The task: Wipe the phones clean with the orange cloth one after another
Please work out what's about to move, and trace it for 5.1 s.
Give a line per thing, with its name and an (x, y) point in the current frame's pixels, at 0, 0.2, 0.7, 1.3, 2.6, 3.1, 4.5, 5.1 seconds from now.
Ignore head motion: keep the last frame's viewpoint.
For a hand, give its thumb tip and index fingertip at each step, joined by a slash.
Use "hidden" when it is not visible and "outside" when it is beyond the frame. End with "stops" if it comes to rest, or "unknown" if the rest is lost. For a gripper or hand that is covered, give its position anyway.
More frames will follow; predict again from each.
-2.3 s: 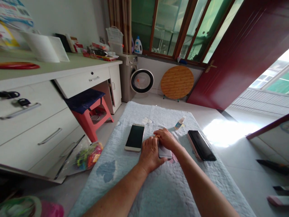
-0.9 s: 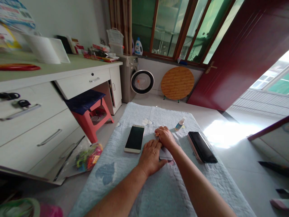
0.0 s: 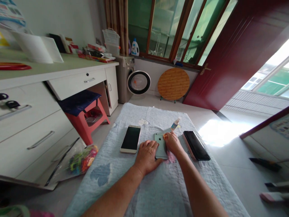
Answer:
orange cloth: (165, 137) (166, 145) (171, 161) (162, 148) (164, 153) (159, 157) (164, 160) (167, 159)
left hand: (164, 160)/(160, 148) (163, 161)/(160, 147) (163, 159)/(160, 146) (162, 160)/(160, 147) (162, 159)/(159, 141) (156, 149)/(159, 145) stops
right hand: (166, 136)/(164, 139) (167, 142)/(166, 147) (170, 158)/(169, 163) (164, 150)/(161, 151) (166, 155)/(161, 158) (160, 159)/(157, 160) (165, 160)/(162, 160) (169, 159)/(165, 159)

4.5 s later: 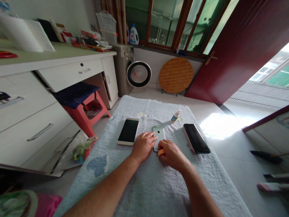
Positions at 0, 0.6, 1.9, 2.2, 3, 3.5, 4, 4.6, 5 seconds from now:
orange cloth: (161, 153) (165, 152) (172, 157) (169, 150) (154, 141) (155, 147) (154, 139) (154, 147) (156, 139)
left hand: (155, 142)/(159, 138) (155, 143)/(159, 138) (155, 143)/(158, 138) (154, 143)/(158, 137) (156, 150)/(152, 125) (155, 150)/(152, 125) (157, 151)/(152, 125) (153, 148)/(151, 125) (157, 151)/(151, 124)
right hand: (163, 153)/(160, 152) (166, 152)/(163, 151) (171, 153)/(168, 155) (169, 144)/(166, 142) (152, 140)/(150, 142) (155, 147)/(150, 148) (153, 139)/(151, 139) (154, 148)/(152, 152) (155, 137)/(152, 137)

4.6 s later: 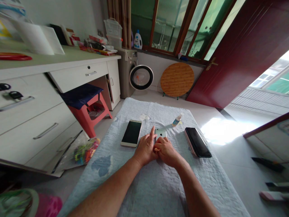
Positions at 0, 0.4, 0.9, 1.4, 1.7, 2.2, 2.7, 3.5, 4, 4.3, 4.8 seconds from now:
orange cloth: (157, 149) (158, 141) (163, 146) (160, 140) (158, 135) (163, 132) (165, 147) (169, 133) (175, 137) (179, 141) (179, 141)
left hand: (156, 151)/(154, 127) (160, 154)/(154, 127) (161, 153)/(155, 128) (160, 153)/(157, 129) (160, 152)/(156, 129) (162, 152)/(156, 128) (162, 152)/(160, 137) (161, 154)/(161, 141) (159, 145)/(160, 140) (154, 143)/(160, 138) (151, 144)/(160, 136)
right hand: (157, 150)/(155, 155) (158, 139)/(155, 139) (161, 145)/(158, 146) (164, 143)/(158, 143) (159, 141)/(154, 136) (164, 137)/(160, 133) (166, 152)/(163, 154) (169, 135)/(165, 133) (177, 140)/(175, 137) (161, 145)/(163, 142) (162, 146)/(162, 140)

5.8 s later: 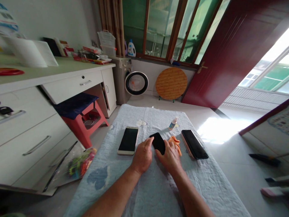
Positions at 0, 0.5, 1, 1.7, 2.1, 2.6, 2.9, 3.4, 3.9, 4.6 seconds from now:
silver iPhone with black front: (159, 145) (158, 145) (180, 135) (192, 141) (192, 141) (191, 141) (192, 141) (195, 143) stops
large gold phone: (128, 140) (128, 140) (128, 140) (128, 140) (128, 140) (128, 140) (128, 140) (130, 137) (130, 138) (136, 137)
left hand: (147, 149)/(155, 138) (148, 149)/(155, 137) (149, 145)/(153, 133) (150, 146)/(152, 133) (150, 147)/(152, 133) (150, 147)/(152, 133) (150, 146)/(154, 133) (135, 135)/(133, 126) (135, 141)/(127, 129) (142, 142)/(137, 127)
right hand: (159, 150)/(163, 142) (158, 151)/(162, 142) (179, 142)/(184, 133) (191, 144)/(198, 137) (190, 143)/(198, 137) (189, 143)/(197, 138) (189, 142)/(198, 137) (170, 144)/(169, 137) stops

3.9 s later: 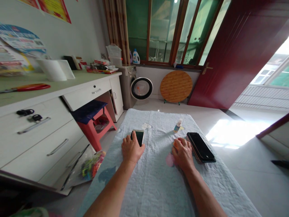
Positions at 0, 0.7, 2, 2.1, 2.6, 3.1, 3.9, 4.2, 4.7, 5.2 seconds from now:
orange cloth: (174, 145) (175, 146) (175, 142) (172, 143) (167, 144) (166, 160) (166, 139) (160, 139) (166, 139) (170, 140)
large gold phone: (136, 141) (142, 140) (164, 153) (166, 152) stops
left hand: (141, 143)/(133, 132) (147, 144)/(142, 130) (166, 173)/(162, 146) (168, 171)/(162, 145) (170, 170)/(162, 145) (170, 171)/(161, 145) (170, 171)/(163, 145) stops
right hand: (175, 147)/(174, 141) (175, 147)/(173, 140) (174, 144)/(173, 142) (174, 145)/(170, 142) (171, 148)/(164, 146) (172, 161)/(164, 164) (167, 144)/(166, 137) (164, 145)/(159, 138) (168, 143)/(165, 139) (171, 144)/(169, 139)

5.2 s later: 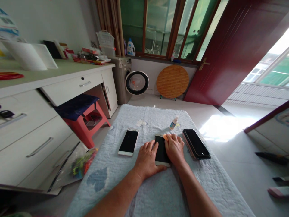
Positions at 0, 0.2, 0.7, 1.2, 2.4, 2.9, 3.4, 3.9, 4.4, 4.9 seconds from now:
orange cloth: (166, 137) (161, 137) (157, 137) (166, 137) (163, 137) (159, 136) (159, 158) (164, 144) (157, 137) (167, 136)
left hand: (166, 170)/(159, 144) (166, 169)/(159, 144) (166, 170)/(160, 147) (167, 170)/(160, 145) (165, 169)/(158, 139) (166, 169)/(156, 137) (164, 168)/(157, 141) (166, 169)/(159, 144) (166, 170)/(161, 145) (167, 169)/(159, 143)
right hand: (167, 141)/(165, 136) (163, 141)/(161, 134) (158, 142)/(154, 137) (168, 140)/(164, 138) (166, 141)/(162, 136) (160, 144)/(155, 138) (159, 158)/(155, 162) (167, 144)/(163, 144) (158, 143)/(154, 139) (167, 140)/(164, 137)

